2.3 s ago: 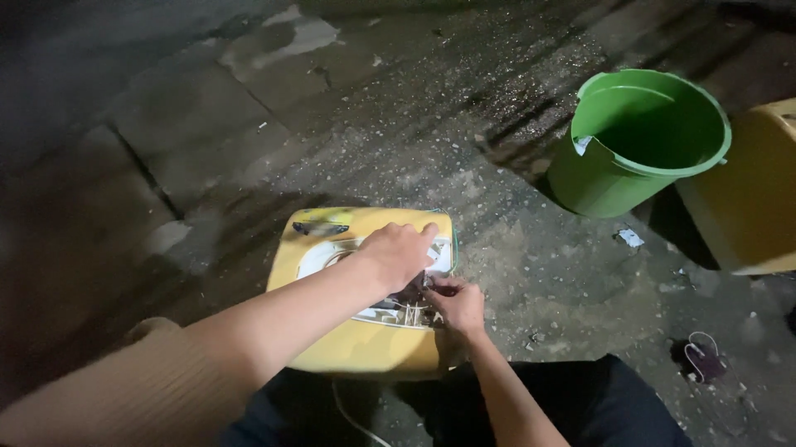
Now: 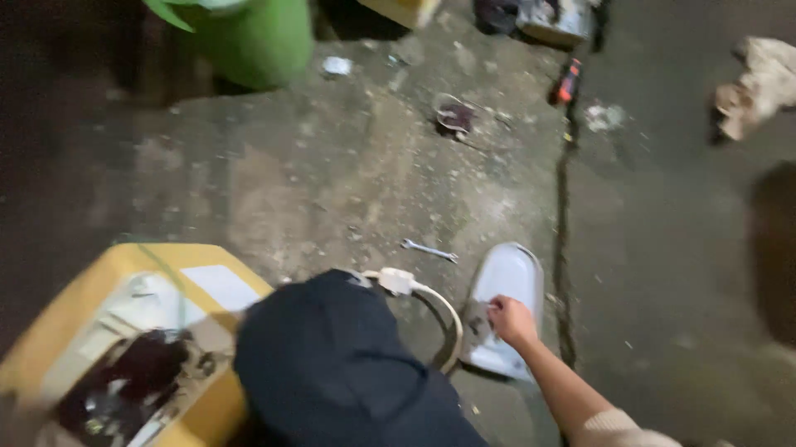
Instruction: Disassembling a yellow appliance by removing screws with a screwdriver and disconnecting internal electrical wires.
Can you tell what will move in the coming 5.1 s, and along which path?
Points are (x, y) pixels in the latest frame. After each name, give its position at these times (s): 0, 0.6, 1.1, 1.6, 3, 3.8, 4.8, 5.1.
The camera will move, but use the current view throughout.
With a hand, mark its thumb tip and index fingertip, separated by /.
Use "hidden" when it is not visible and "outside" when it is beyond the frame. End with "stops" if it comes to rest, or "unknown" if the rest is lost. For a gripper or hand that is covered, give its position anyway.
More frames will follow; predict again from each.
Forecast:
thin electrical wires with white connector: (178, 304) (178, 304) (178, 304) (176, 303) (200, 265) (192, 271) (173, 293) (191, 304)

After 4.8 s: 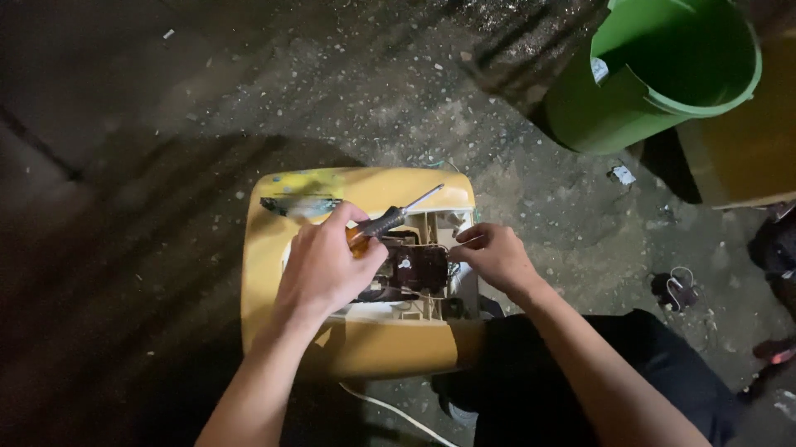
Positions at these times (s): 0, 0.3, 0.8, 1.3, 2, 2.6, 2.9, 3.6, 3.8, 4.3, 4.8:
black and orange screwdriver: (392, 219) (387, 200) (363, 198) (453, 221) (453, 225) (431, 211) (449, 233) hidden hidden hidden hidden
thin electrical wires with white connector: (458, 248) (458, 264) (460, 264) (465, 260) (458, 258) (455, 256) (454, 253) (461, 264) (457, 268) (470, 263) (484, 262)
left hand: (378, 243)/(371, 227) (372, 231)/(371, 202) (391, 207)/(366, 181) (488, 230)/(452, 234) (484, 233)/(453, 233) (448, 219)/(430, 214) (463, 246)/(455, 225) (481, 234)/(454, 213) (480, 234)/(482, 220) (474, 241)/(511, 218) (483, 232)/(481, 212)
right hand: (454, 254)/(462, 243) (460, 263)/(457, 260) (457, 267)/(451, 262) (453, 265)/(445, 258) (446, 262)/(444, 258) (446, 262)/(444, 258) (444, 257)/(441, 256) (447, 260)/(446, 259) (452, 269)/(443, 257) (465, 267)/(447, 249) (452, 261)/(440, 239)

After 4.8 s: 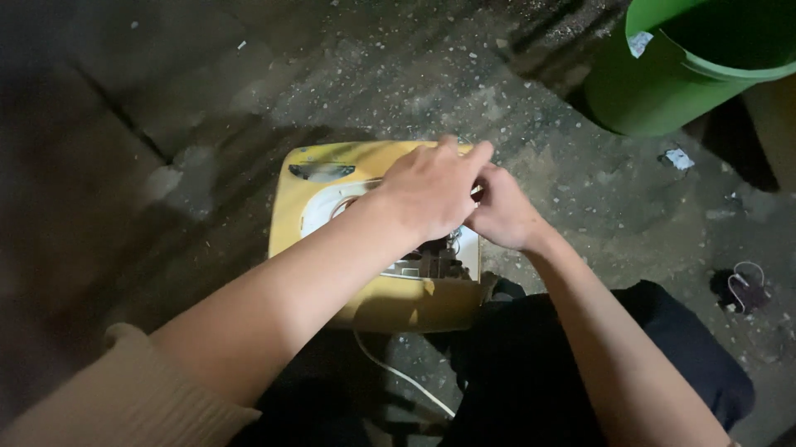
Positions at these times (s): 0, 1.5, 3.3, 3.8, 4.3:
thin electrical wires with white connector: (468, 211) hidden (461, 261) hidden hidden
left hand: (468, 184)/(471, 167) (461, 174)/(457, 177) (415, 225)/(405, 202) (454, 188)/(450, 191) (466, 206)/(459, 204)
right hand: (450, 217)/(442, 199) (458, 237)/(463, 237) unknown

